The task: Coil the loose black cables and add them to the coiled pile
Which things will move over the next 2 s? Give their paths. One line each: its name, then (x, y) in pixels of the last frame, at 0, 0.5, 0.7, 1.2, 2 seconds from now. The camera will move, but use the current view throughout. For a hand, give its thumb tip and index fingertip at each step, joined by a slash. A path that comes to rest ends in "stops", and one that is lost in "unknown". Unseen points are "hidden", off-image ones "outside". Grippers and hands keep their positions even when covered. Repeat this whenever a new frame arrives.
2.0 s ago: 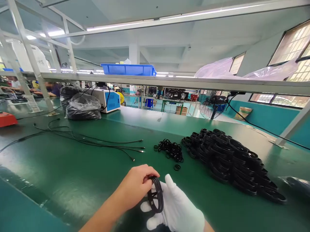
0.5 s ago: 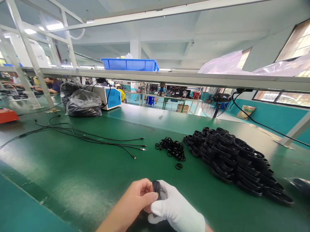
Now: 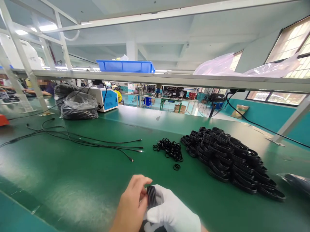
left hand: (145, 194)/(152, 185) (143, 190)/(152, 191) stops
right hand: (147, 222)/(143, 197) (148, 215)/(142, 195) (153, 202)/(144, 195) (148, 218)/(145, 195) (148, 216)/(144, 193)

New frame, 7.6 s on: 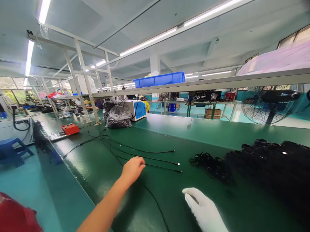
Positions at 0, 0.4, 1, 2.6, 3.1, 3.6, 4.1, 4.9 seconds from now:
black cable: (140, 158) (153, 165) (193, 226) (228, 223) outside outside (239, 227) outside
left hand: (147, 167)/(146, 164) (168, 166)/(169, 164) (202, 220)/(206, 230) (214, 209)/(214, 209) unknown

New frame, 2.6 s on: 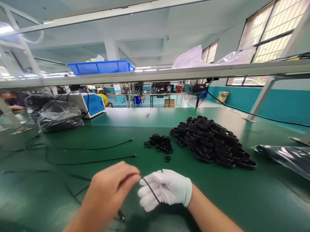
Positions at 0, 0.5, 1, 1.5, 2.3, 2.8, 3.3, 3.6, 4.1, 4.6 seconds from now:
black cable: (148, 185) (162, 181) (152, 204) (159, 183) (153, 198) (153, 184) (147, 203) (152, 184) (147, 200) (147, 206)
right hand: (156, 173)/(143, 181) (162, 165)/(155, 167) (152, 198)/(135, 203) (162, 169)/(156, 169) (154, 198)/(142, 194) (144, 181)/(141, 174) (144, 205)/(138, 208) (151, 169)/(145, 163) (137, 195)/(137, 199) (140, 200)/(131, 210)

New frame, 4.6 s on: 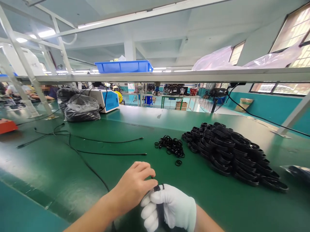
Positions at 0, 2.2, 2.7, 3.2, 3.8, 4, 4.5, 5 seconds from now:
black cable: (159, 203) (169, 216) (154, 209) (155, 197) (156, 194) (155, 196) (152, 204) (164, 194)
left hand: (151, 179)/(157, 186) (164, 212)/(172, 204) (148, 196)/(161, 200) (148, 190)/(158, 192) (150, 192)/(152, 190) (147, 193)/(155, 190) (144, 194)/(156, 196) (158, 191)/(167, 182)

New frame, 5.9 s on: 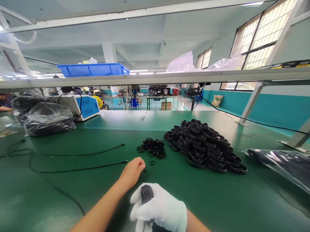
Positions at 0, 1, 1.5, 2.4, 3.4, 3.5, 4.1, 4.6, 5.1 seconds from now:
black cable: (147, 196) (153, 186) (140, 205) (136, 212) (144, 205) (144, 203) (132, 204) (134, 201) (134, 204)
small black elastic band: (144, 169) (141, 197) (131, 216) (139, 228) (139, 208) (140, 206) hidden hidden hidden
left hand: (142, 165)/(144, 169) (140, 192)/(138, 200) (124, 220)/(125, 222) (132, 231)/(136, 218) (139, 207)/(134, 203) (139, 204)/(134, 199) (137, 188)/(139, 185) (137, 201)/(131, 207) (126, 200)/(134, 192)
right hand: (136, 222)/(133, 202) (143, 193)/(145, 185) (138, 215)/(138, 208) (134, 231)/(134, 188) outside/(135, 202) (140, 229)/(135, 200) (132, 205)/(125, 197) (126, 226)/(127, 199) (127, 227)/(128, 199)

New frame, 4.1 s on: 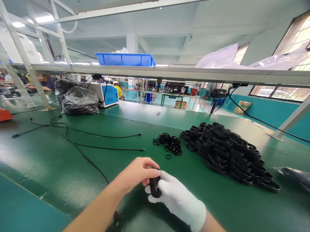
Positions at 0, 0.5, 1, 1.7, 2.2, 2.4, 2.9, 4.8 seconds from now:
left hand: (160, 172)/(160, 170) (159, 182)/(153, 186) (148, 179)/(156, 174) (146, 177)/(154, 176) (151, 190)/(154, 193) (150, 187)/(153, 192) (147, 176)/(153, 170) (147, 173)/(146, 178)
right hand: (158, 184)/(149, 176) (151, 199)/(150, 179) (153, 201)/(149, 179) (152, 198)/(146, 180) (151, 205)/(148, 176) (157, 176)/(146, 180) (165, 186)/(147, 186) (195, 154)/(199, 150)

